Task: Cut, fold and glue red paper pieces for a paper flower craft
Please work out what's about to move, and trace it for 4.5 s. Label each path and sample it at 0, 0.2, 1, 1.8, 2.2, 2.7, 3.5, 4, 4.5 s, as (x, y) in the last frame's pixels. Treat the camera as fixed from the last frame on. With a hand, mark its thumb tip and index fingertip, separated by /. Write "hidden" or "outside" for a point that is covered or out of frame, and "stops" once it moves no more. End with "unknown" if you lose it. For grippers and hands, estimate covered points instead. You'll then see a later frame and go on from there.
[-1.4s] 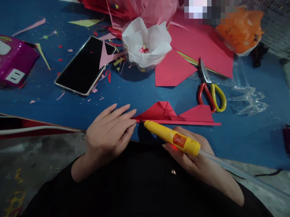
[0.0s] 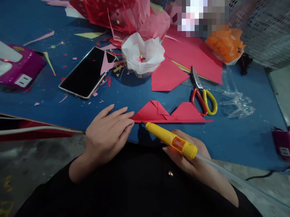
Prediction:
yellow hot glue gun: (173, 141) (173, 143) (255, 98) (260, 105) stops
folded red paper strip with two peaks: (170, 118) (171, 121) (165, 111) (173, 114) (170, 118) stops
left hand: (129, 125)/(134, 124) (129, 124)/(134, 124) (130, 118)/(134, 113) (163, 117)/(163, 119) (160, 119)/(157, 123) (171, 135)/(173, 124) (172, 140)/(176, 124) (172, 139)/(176, 124) (170, 143)/(171, 127)
right hand: (163, 145)/(167, 147) (165, 146)/(169, 149) (248, 107)/(246, 103) (182, 119)/(179, 118) (178, 120)/(176, 124) (177, 119)/(174, 121) (167, 148)/(172, 123) (190, 145)/(209, 123) (165, 149)/(168, 125)

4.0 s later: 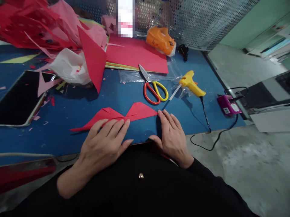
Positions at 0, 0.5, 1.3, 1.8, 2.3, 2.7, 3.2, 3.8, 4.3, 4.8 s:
folded red paper strip with two peaks: (125, 117) (124, 118) (122, 121) (122, 116) (132, 58) (123, 59) (128, 79) (129, 82) (130, 79) (130, 76)
left hand: (131, 136)/(131, 122) (128, 141)/(127, 126) (88, 141)/(87, 131) (115, 111)/(118, 106) unknown
right hand: (149, 136)/(159, 111) (124, 149)/(124, 125) (133, 131)/(128, 123) (125, 124)/(126, 125) (139, 57)/(139, 67) (126, 57)/(129, 68) (128, 75)/(135, 84) (127, 77)/(134, 87) (130, 75)/(134, 85) (131, 72)/(134, 83)

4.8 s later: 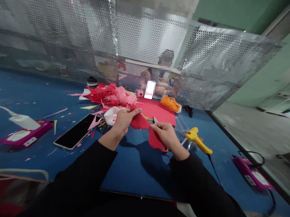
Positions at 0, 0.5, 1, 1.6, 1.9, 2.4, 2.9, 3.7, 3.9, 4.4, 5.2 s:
folded red paper strip with two peaks: (149, 127) (148, 124) (148, 121) (144, 118) (141, 117) (139, 115) (135, 112) (147, 124) (150, 127) (152, 126) (152, 126)
left hand: (146, 109)/(140, 112) (143, 108)/(138, 110) (155, 117)/(151, 118) (151, 115)/(148, 118) (148, 113)/(145, 116) (144, 110)/(140, 113) (141, 107)/(136, 111) (152, 117)/(147, 122) (161, 129)/(149, 133) (162, 132)/(150, 136) (161, 126)/(157, 131)
right hand: (150, 125)/(151, 131) (151, 125)/(149, 128) (153, 122)/(151, 126) (152, 123)/(151, 127) (152, 124)/(152, 128) (153, 124)/(153, 129) (153, 123)/(153, 130) (153, 121)/(151, 126) (154, 120)/(153, 123) (157, 118)/(157, 121) (177, 106)/(166, 110)

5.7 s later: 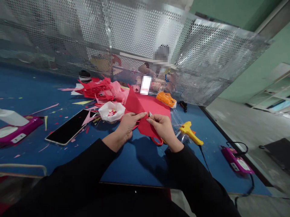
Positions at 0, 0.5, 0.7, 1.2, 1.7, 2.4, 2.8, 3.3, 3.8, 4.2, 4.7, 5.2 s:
folded red paper strip with two peaks: (143, 118) (151, 107) (152, 107) (138, 150) (142, 148) (141, 147) (141, 147) (141, 144) (141, 140) stops
left hand: (150, 112)/(145, 115) (135, 101)/(138, 111) (139, 106)/(139, 106) (133, 148)/(136, 148) (136, 147)/(142, 145) (130, 166)/(139, 161) (133, 168)/(138, 163) (135, 165)/(136, 166) (135, 158)/(132, 161) (136, 157)/(132, 162) (135, 158)/(133, 163) (138, 160)/(138, 160)
right hand: (147, 118)/(148, 124) (154, 112)/(155, 119) (156, 116)/(156, 119) (146, 153)/(141, 150) (164, 164)/(162, 153) (147, 166)/(143, 160) (143, 165)/(140, 168) (145, 164)/(144, 166) (144, 160)/(146, 164) stops

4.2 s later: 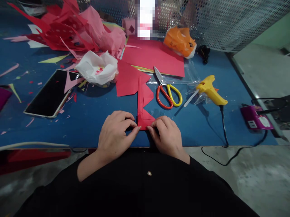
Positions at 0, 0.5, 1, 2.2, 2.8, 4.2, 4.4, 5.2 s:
folded red paper strip with two peaks: (143, 105) (143, 106) (143, 106) (143, 108) (142, 107) (141, 110) (144, 110) (139, 69)
left hand: (139, 124)/(135, 129) (138, 125)/(136, 129) (141, 128)/(142, 127) (142, 141)/(143, 129) (145, 146)/(142, 130) (122, 131)/(126, 132) (123, 132)/(127, 134) (92, 117)/(93, 112)
right hand: (149, 125)/(151, 128) (149, 125)/(152, 129) (149, 125)/(152, 129) (152, 141)/(145, 132) (154, 144)/(147, 133) (134, 91)/(130, 96) (135, 90)/(136, 95) (148, 80)/(146, 74)

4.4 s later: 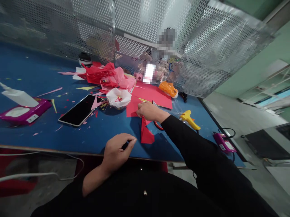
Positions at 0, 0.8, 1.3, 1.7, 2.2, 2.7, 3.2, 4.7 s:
folded red paper strip with two peaks: (145, 128) (146, 102) (146, 117) (148, 117) (147, 117) (146, 116) (145, 116) (144, 118)
left hand: (134, 139)/(136, 142) (117, 126)/(116, 124) (139, 121)/(141, 119) (145, 117)/(145, 121) (142, 114)/(146, 121) (141, 117)/(143, 122) (134, 113)/(136, 123) (150, 135)/(150, 131)
right hand: (141, 114)/(141, 117) (151, 108)/(150, 105) (150, 131)/(140, 120) (149, 132)/(143, 121) (151, 131)/(143, 119) (150, 133)/(142, 119) (148, 132)/(142, 120) (156, 135)/(156, 137)

